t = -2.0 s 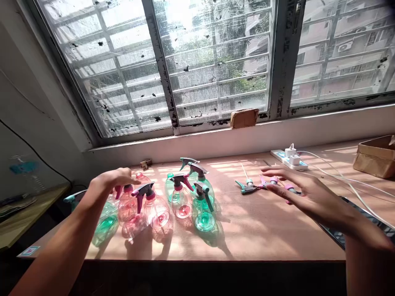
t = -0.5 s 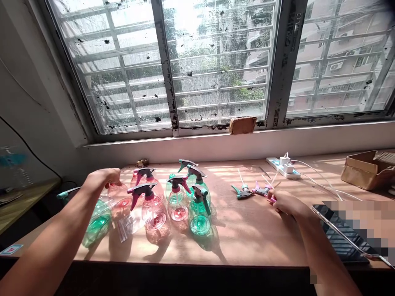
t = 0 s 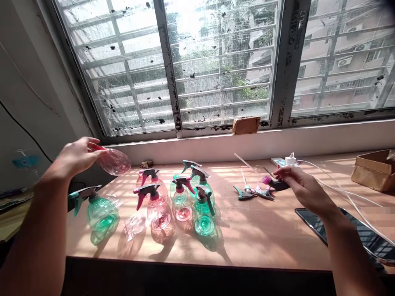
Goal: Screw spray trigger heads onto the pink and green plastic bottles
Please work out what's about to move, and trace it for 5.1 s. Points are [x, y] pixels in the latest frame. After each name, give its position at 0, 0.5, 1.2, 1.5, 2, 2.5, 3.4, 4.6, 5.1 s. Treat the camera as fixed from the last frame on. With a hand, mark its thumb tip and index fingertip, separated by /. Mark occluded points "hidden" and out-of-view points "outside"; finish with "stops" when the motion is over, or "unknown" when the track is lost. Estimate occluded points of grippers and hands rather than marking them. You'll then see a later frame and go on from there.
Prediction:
pink plastic bottle: [114, 161] [138, 173] [200, 204] [190, 197] [188, 200] [203, 216] [198, 208] [210, 213] [211, 212]
pink spray trigger head: [276, 182] [263, 187] [274, 186] [322, 185] [323, 185] [264, 207] [267, 206] [264, 193] [273, 201]
right hand: [280, 174]/[274, 176] [268, 197]/[268, 179] [276, 193]/[293, 170] [315, 183]/[331, 169] [320, 177]/[323, 160] [266, 208]/[261, 181] [263, 211]/[266, 206] [256, 202]/[253, 183] [264, 206]/[265, 204]

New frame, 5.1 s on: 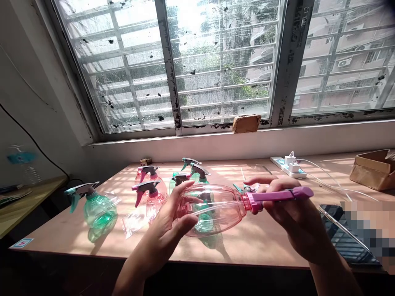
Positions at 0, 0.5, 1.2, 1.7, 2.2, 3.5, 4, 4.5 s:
pink plastic bottle: [212, 209] [219, 208] [224, 222] [227, 223] [228, 222] hidden hidden [128, 224]
pink spray trigger head: [276, 197] [281, 188] [311, 215] [276, 188] hidden hidden hidden [115, 201]
green spray bottle with gray trigger: [203, 214] [203, 214] [203, 214] [203, 214] [203, 214] hidden [211, 227] [206, 218]
left hand: [192, 214]/[193, 183] [206, 247]/[186, 172] [213, 258]/[200, 186] [239, 288]/[214, 202] [226, 240]/[207, 190] unknown
right hand: [267, 203]/[267, 200] [270, 188]/[264, 183] [310, 207]/[287, 207] [289, 180]/[262, 187] unknown

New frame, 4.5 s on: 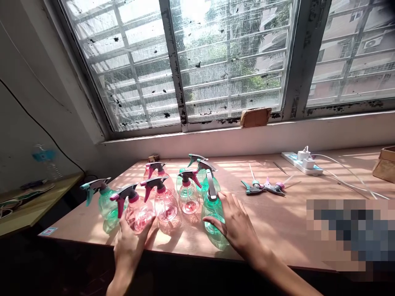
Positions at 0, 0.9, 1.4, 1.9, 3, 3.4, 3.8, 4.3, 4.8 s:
green plastic bottle: [183, 184] [183, 184] [182, 179] [161, 141] [201, 203] [199, 210] [212, 209] [199, 214] [195, 208]
right hand: [205, 214]/[212, 196] [266, 191]/[247, 181] [258, 190]/[248, 188] unknown

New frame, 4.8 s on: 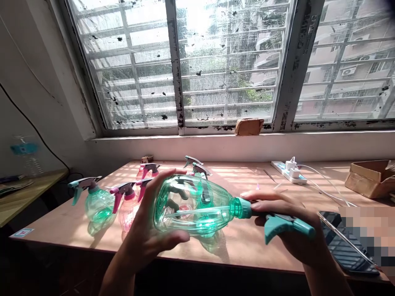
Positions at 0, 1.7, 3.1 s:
green plastic bottle: [194, 206] [202, 216] [166, 155]
green spray trigger head: [276, 220] hidden [172, 132]
left hand: [189, 239]/[174, 174] [180, 221]/[185, 181] [114, 163]/[114, 158]

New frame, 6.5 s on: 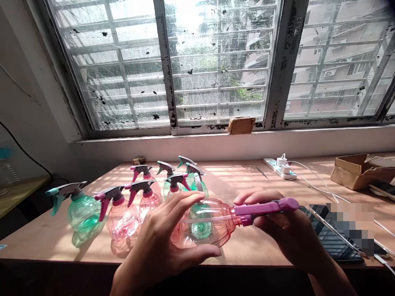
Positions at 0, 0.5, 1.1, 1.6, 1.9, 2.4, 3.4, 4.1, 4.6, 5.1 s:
pink plastic bottle: [204, 223] [214, 211] [217, 211] [204, 206] [199, 206] [204, 202] [266, 238] [284, 255] [272, 243] [251, 224]
pink spray trigger head: [265, 210] [296, 215] [283, 190] [276, 203] [271, 193] [265, 171] [312, 187] [384, 225] [328, 196] [273, 192]
left hand: [217, 250]/[208, 199] [190, 246]/[182, 174] [203, 235]/[198, 192] [185, 216]/[194, 192] [189, 219]/[188, 186] [203, 224]/[189, 176] [250, 229]/[260, 238] [280, 276]/[288, 240] [264, 249]/[284, 238] [263, 255]/[244, 206]
right hand: [249, 223]/[248, 205] [254, 218]/[267, 203] [259, 204]/[256, 190] [250, 212]/[249, 204] [246, 220]/[243, 194] [258, 210]/[250, 175] [294, 195]/[281, 203] [368, 272]/[313, 244] [319, 225]/[304, 235] [252, 199]/[240, 197]

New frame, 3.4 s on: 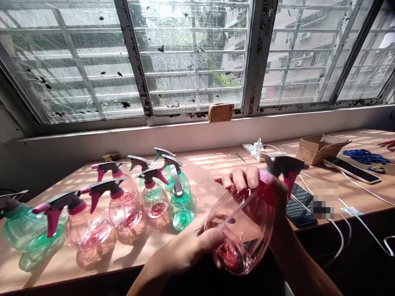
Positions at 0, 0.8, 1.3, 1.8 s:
pink plastic bottle: [241, 228] [257, 242] [246, 232] [228, 213]
pink spray trigger head: [282, 171] [341, 201] [296, 178] [248, 179]
left hand: [225, 221]/[237, 225] [252, 267]/[261, 225] [237, 243]/[258, 223] [240, 241]/[222, 195]
right hand: [266, 181]/[253, 191] [328, 247]/[283, 226] [288, 209]/[275, 218] [227, 189]/[217, 188]

